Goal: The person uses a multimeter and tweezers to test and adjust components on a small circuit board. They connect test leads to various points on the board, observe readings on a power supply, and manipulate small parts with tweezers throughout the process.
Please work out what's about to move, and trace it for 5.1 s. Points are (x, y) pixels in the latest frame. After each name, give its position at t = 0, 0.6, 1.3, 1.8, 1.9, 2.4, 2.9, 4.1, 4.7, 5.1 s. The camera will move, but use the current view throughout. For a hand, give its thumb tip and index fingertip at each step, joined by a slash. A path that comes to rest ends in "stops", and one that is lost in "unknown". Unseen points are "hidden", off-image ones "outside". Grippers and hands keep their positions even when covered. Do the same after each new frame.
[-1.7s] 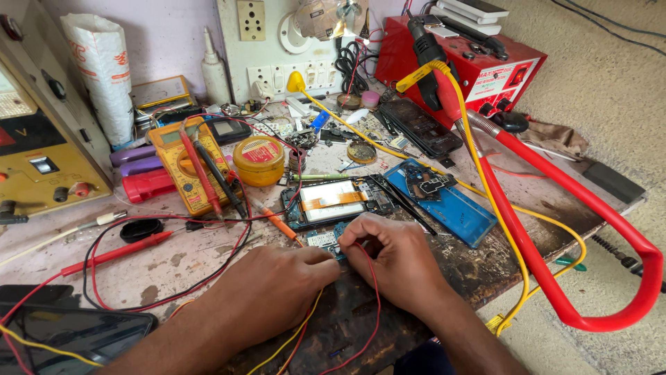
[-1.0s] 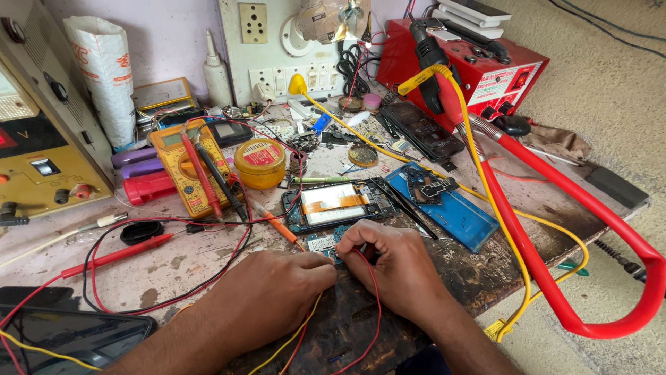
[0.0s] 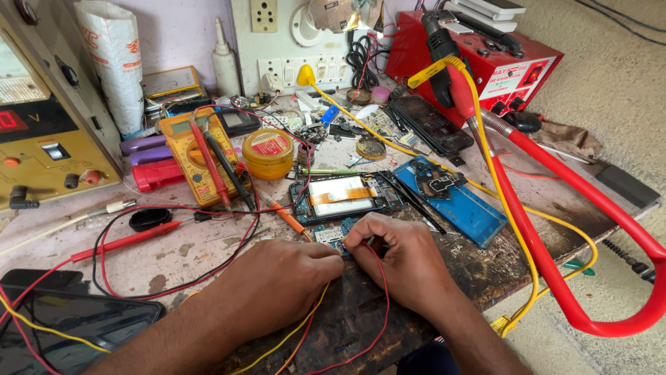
red power supply lead wire: (387, 306) (387, 307) (387, 305) (387, 303) (387, 303) (387, 303) (387, 304) (399, 296) stops
right hand: (353, 246)/(354, 241) (352, 245)/(353, 241) (351, 242)/(353, 239) (350, 242)/(352, 239) (350, 242)/(352, 238) (350, 243)/(351, 240) (350, 242)/(351, 239) (365, 242)/(368, 238) (369, 237)/(371, 234) (370, 239)/(372, 237)

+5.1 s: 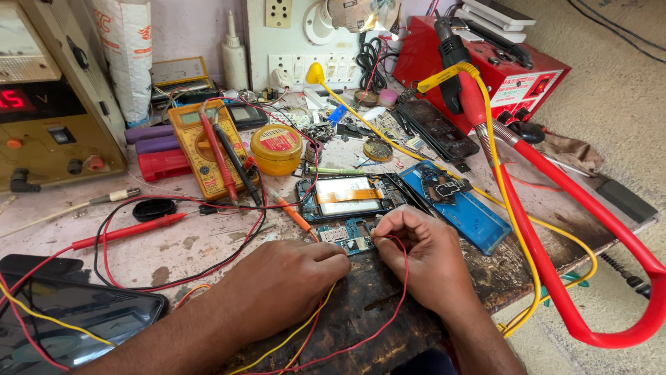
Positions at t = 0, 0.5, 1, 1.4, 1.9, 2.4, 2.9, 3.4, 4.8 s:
red power supply lead wire: (403, 297) (400, 297) (401, 297) (401, 297) (403, 297) (402, 297) (401, 297) (400, 296) (413, 328)
yellow power supply lead wire: (301, 329) (301, 329) (300, 330) (300, 330) (301, 331) (300, 331) (299, 331) (299, 331) (253, 321)
left hand: (330, 286)/(331, 276) (330, 286)/(332, 276) (330, 287)/(333, 277) (330, 286)/(332, 276) (329, 286)/(332, 276) (329, 285)/(332, 276) (329, 286)/(332, 275) (329, 286)/(334, 274) (284, 245)/(287, 244)
right hand: (377, 241)/(378, 239) (378, 242)/(379, 238) (377, 242)/(377, 237) (377, 242)/(378, 238) (376, 243)/(378, 240) (376, 244)/(378, 240) (376, 243)/(377, 240) (377, 243)/(378, 240) (352, 262)/(344, 255)

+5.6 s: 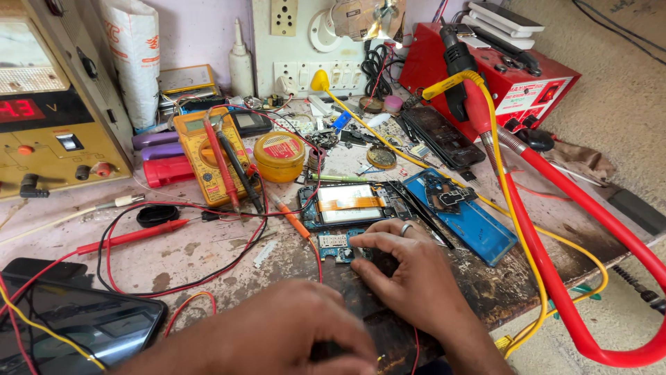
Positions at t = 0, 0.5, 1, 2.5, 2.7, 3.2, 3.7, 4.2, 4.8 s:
small blue circuit board: (341, 247) (338, 244) (345, 250) (332, 253) (330, 242) (328, 240) (334, 229) (335, 232) (330, 226)
yellow power supply lead wire: (52, 334) (375, 363) stops
black metal tweezers: (426, 216) (426, 216) (426, 216) (426, 216) (404, 202) (398, 197) (380, 289) (369, 279) (357, 266)
left hand: (348, 353)/(352, 342) (331, 276)/(324, 234) (328, 242)/(332, 216) (327, 251)/(324, 208) (326, 247)/(319, 202) (323, 246)/(331, 211) (327, 241)/(334, 212) (330, 242)/(339, 229) (337, 257)/(333, 190)
right hand: (357, 267)/(357, 245) (360, 251)/(358, 241) (366, 252)/(357, 231) (372, 250)/(358, 220) (403, 206)/(406, 193) (414, 189)/(426, 164) (355, 232)/(352, 222) (356, 248)/(357, 230) (365, 228)/(357, 233)

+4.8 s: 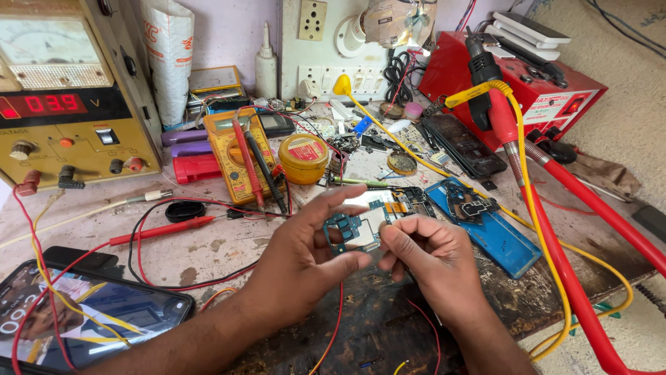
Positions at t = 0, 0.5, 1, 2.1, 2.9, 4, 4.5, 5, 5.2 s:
small blue circuit board: (356, 229) (353, 236) (353, 240) (351, 221) (369, 229) (357, 245) (347, 250) stops
black metal tweezers: (396, 271) (400, 297) (412, 299) (423, 223) (440, 270) (459, 288) (410, 295) stops
left hand: (365, 261)/(362, 195) (367, 264)/(359, 211) (374, 265)/(354, 222) (360, 243)/(352, 205) (362, 252)/(368, 228) (349, 243)/(365, 203) (342, 237)/(366, 212) (342, 234)/(369, 217) (339, 233)/(367, 222)
right hand: (390, 234)/(381, 238) (394, 244)/(375, 252) (399, 239)/(379, 259) (419, 230)/(417, 201) (389, 248)/(409, 239) (426, 254)/(416, 222) (372, 285)/(377, 256) (368, 284)/(369, 253) (366, 283)/(367, 252)

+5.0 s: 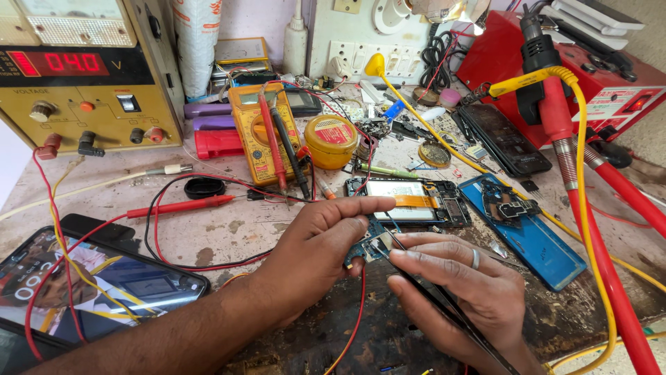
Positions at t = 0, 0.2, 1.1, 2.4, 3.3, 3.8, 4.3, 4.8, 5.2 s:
small blue circuit board: (373, 243) (373, 246) (379, 232) (371, 242) (366, 212) (363, 211) (364, 211) (363, 214) (364, 223)
black metal tweezers: (447, 300) (444, 297) (469, 284) (449, 311) (443, 256) (421, 224) (377, 225) (377, 227) (376, 238)
left hand: (369, 224)/(399, 209) (367, 223)/(396, 214) (374, 253)/(397, 192) (405, 270)/(411, 205) (387, 245)/(386, 168) (379, 237)/(378, 167) (381, 237)/(377, 165) (381, 235)/(374, 182) (382, 252)/(376, 192)
right hand: (395, 281)/(401, 248) (393, 280)/(398, 247) (410, 268)/(429, 242) (401, 289)/(411, 257) (434, 253)/(456, 191) (429, 240)/(424, 201) (396, 247)/(390, 218) (395, 248)/(389, 220) (395, 251)/(389, 229)

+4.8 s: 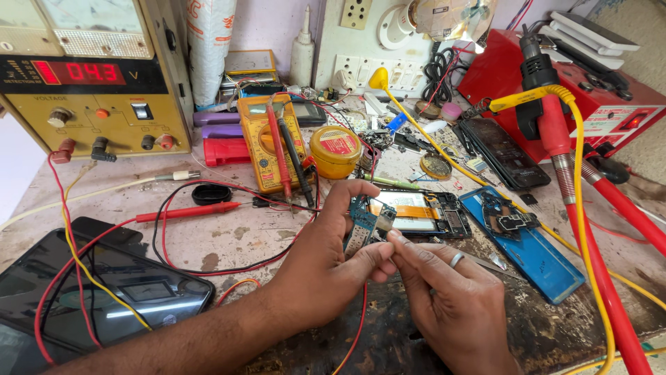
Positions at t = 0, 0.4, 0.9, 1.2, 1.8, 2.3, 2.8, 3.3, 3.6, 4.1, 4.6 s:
left hand: (388, 246)/(382, 193) (389, 262)/(383, 204) (390, 263)/(389, 204) (391, 263)/(389, 209) (395, 258)/(390, 201) (393, 255)/(386, 203) (399, 256)/(394, 204) (398, 255)/(390, 200) (398, 255)/(392, 202) (397, 257)/(392, 207) (399, 261)/(387, 200)
right hand: (401, 259)/(396, 231) (402, 262)/(396, 240) (403, 263)/(395, 241) (402, 264)/(398, 245) (405, 261)/(401, 240) (400, 261)/(400, 239) (405, 258)/(407, 239) (407, 261)/(403, 239) (405, 260)/(404, 241) (404, 260)/(405, 242) (415, 259)/(419, 238)

